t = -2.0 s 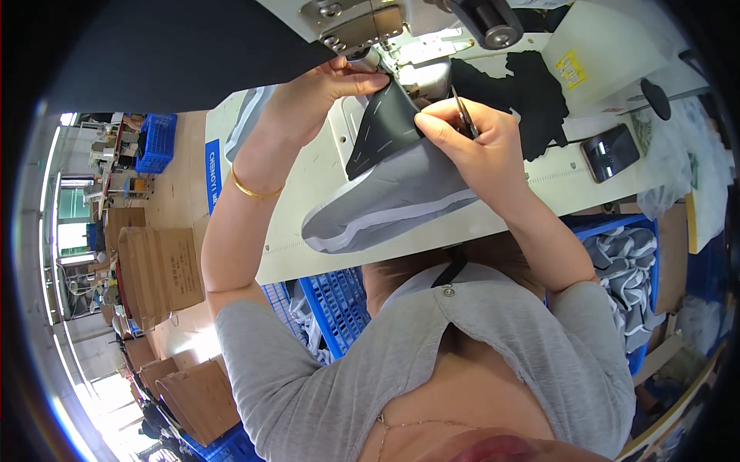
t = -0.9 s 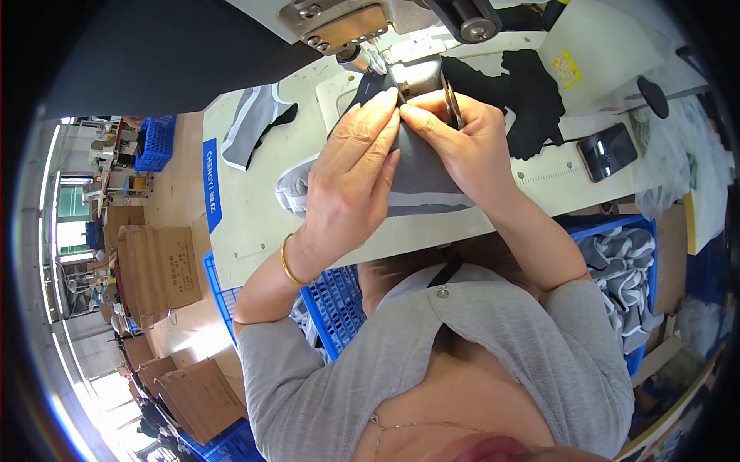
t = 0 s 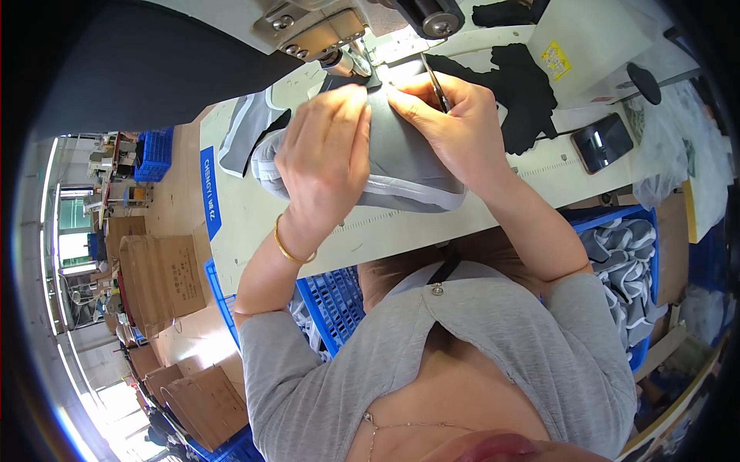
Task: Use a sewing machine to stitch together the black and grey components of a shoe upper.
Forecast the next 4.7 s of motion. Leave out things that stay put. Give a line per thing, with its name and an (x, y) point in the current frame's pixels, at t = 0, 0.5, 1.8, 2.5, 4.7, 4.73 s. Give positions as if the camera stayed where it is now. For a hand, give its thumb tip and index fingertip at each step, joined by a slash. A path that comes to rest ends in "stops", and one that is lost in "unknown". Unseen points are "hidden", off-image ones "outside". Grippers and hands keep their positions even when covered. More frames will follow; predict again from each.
grey and black shoe upper: (391, 156) (386, 158) (360, 131) (308, 179) (383, 235) (383, 235)
metal thread snips: (436, 85) (438, 96) (445, 83) (393, 208) (456, 190) (456, 190)
left hand: (361, 115)/(361, 96) (360, 100)/(367, 85) (398, 186)/(388, 156) (308, 190)/(308, 181) (397, 196)/(405, 196) (398, 196)/(405, 196)
right hand: (394, 98)/(402, 104) (398, 108)/(404, 115) (403, 98)/(406, 104) (382, 242)/(353, 173) (439, 200)/(422, 203) (439, 201)/(422, 204)

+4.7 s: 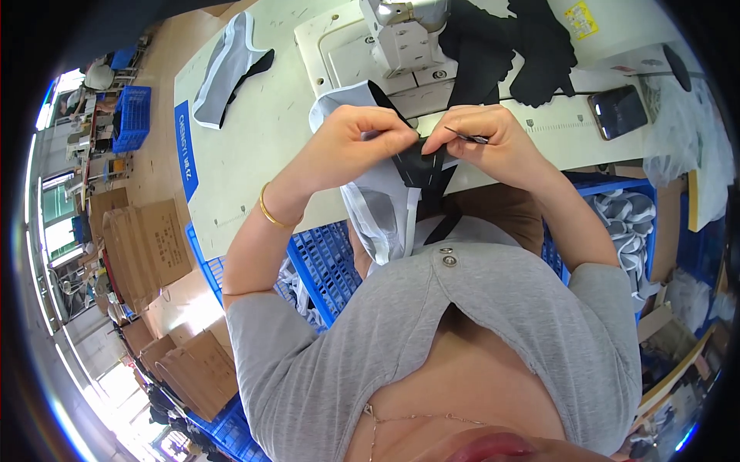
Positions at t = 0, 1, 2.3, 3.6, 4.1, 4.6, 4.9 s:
grey and black shoe upper: (384, 185) (396, 195) (371, 127) (398, 195) (384, 183) (299, 81) (303, 56)
metal thread snips: (471, 137) (442, 145) (448, 154) (450, 169) (459, 151) (450, 57) (464, 31)
left hand: (402, 140)/(410, 141) (419, 159)/(413, 150) (421, 157)/(425, 150) (417, 164)/(416, 152) (395, 149)/(399, 141) (347, 12)/(364, 12) (335, 7)/(352, 8)
right hand: (450, 148)/(431, 150) (441, 154)/(437, 145) (444, 159)/(436, 140) (457, 164)/(458, 157) (463, 156)/(453, 143) (408, 61)/(408, 87) (420, 31)/(415, 57)

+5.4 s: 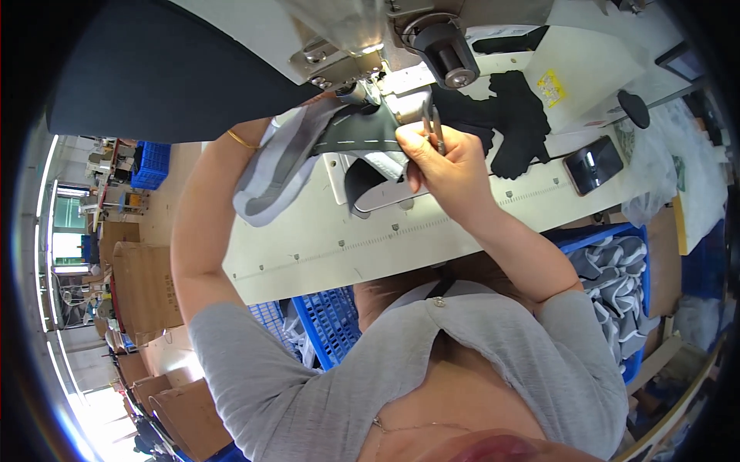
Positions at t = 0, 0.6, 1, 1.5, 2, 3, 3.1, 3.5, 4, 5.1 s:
grey and black shoe upper: (318, 136) (329, 123) (290, 126) (298, 129) (314, 99) (313, 102) (313, 102) (329, 101) (331, 100) (315, 186)
metal thread snips: (434, 125) (425, 131) (418, 150) (420, 148) (401, 133) (400, 136) (400, 136) (395, 138) (394, 137) (431, 210)
left hand: (292, 177)/(295, 159) (238, 119)/(232, 109) (372, 153)/(373, 126) (368, 163)/(373, 135) (357, 146)/(366, 117) (364, 126)/(373, 118) (362, 130)/(373, 118) (351, 144)/(368, 117) unknown
right hand: (402, 134)/(403, 158) (392, 139)/(386, 155) (390, 155)/(377, 156) (388, 157)/(374, 157) (374, 137)/(364, 151) (375, 142)/(366, 157) (374, 144)/(365, 159) (370, 145)/(357, 154) (371, 148)/(351, 148) (393, 192)/(388, 171)

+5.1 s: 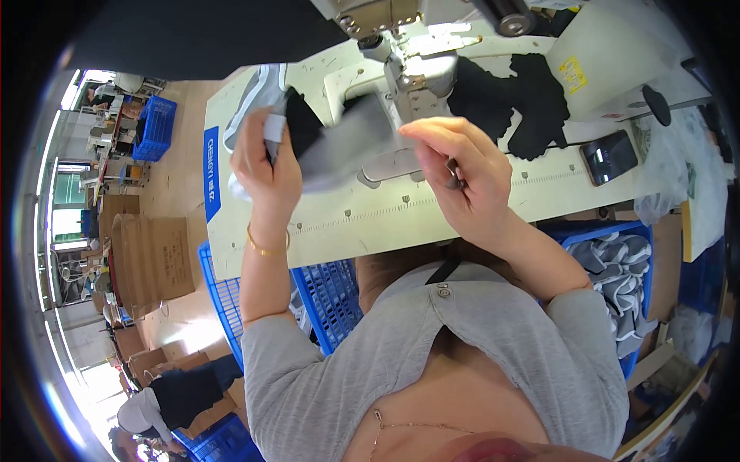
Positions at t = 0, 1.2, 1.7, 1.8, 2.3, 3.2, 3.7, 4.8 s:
grey and black shoe upper: (327, 144) (407, 235) (403, 226) (404, 223) (409, 199) (407, 206) (414, 216) hidden
grey and black shoe upper: (257, 95) (257, 95) (257, 95) (257, 95) (257, 95) (257, 95) (257, 95) (233, 125)
metal thread snips: (454, 176) (440, 148) (419, 181) (446, 157) (426, 123) (405, 182) (385, 166) (426, 217)
left hand: (269, 127)/(267, 111) (382, 167)/(393, 172) (365, 152)/(377, 152) (372, 155)/(384, 157) (383, 169)/(374, 177) (374, 166)/(382, 168) (379, 166)/(378, 163) (279, 101)/(278, 87)
right hand: (415, 154)/(412, 130) (431, 164)/(433, 148) (416, 199)/(422, 173) (426, 168)/(430, 156) (397, 139)/(404, 144) (409, 195)/(410, 179) (393, 181)/(392, 154) (404, 214)/(396, 208)

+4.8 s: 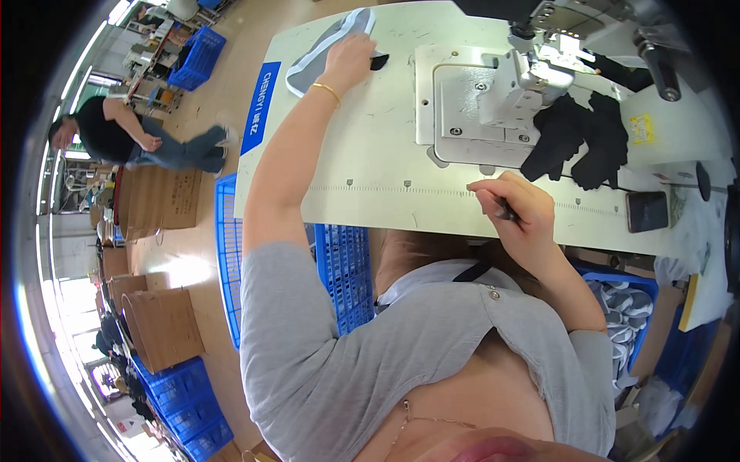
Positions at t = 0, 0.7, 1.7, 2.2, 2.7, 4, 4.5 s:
grey and black shoe upper: (324, 55) (440, 231) (467, 222) (485, 222) (498, 243) (493, 231) (506, 180)
metal thread snips: (504, 208) (518, 174) (565, 197) (624, 163) (519, 183) (519, 193) (562, 114)
black fabric piece: (604, 141) (604, 141) (604, 141) (604, 141) (462, 205) (459, 193) (482, 101)
left hand: (366, 54)/(369, 41) (432, 167)/(431, 171) (458, 148)/(450, 168) (471, 146)/(467, 156) (463, 149)/(477, 159) (473, 141)/(472, 139) (510, 59)/(509, 60)
right hand: (482, 198)/(480, 190) (488, 180)/(482, 177) (551, 186)/(554, 181) (625, 162)/(632, 156) (496, 184)/(495, 193) (503, 193)/(503, 183) (541, 113)/(535, 123)

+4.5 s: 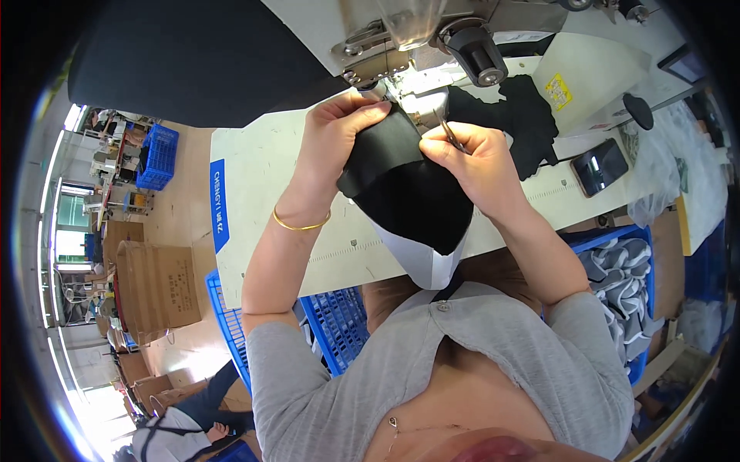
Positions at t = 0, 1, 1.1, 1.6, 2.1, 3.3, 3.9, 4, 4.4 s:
grey and black shoe upper: (419, 219) (415, 214) (420, 218) (423, 229) (416, 233) (412, 194) (380, 214) (394, 246) (379, 276)
metal thread snips: (450, 133) (446, 127) (452, 133) (453, 152) (450, 163) (448, 120) (413, 179) (421, 189) (466, 217)
black fabric piece: (384, 150) (382, 136) (391, 137) (382, 123) (380, 122) (379, 115) (353, 132) (365, 174) (402, 231)
left hand: (383, 106)/(384, 106) (377, 103)/(378, 98) (372, 118)/(365, 103) (399, 169)/(410, 145) (393, 175)/(406, 146) (388, 138)/(379, 108) (348, 156)/(325, 124) (358, 195)/(345, 164) (378, 226)/(383, 214)
right hand: (426, 145)/(429, 154) (426, 138)/(432, 151) (428, 140)/(433, 152) (424, 171)/(412, 158) (425, 181)/(410, 164) (426, 130)/(419, 121) (401, 170)/(407, 131) (409, 182)/(414, 155) (434, 211)/(440, 161)

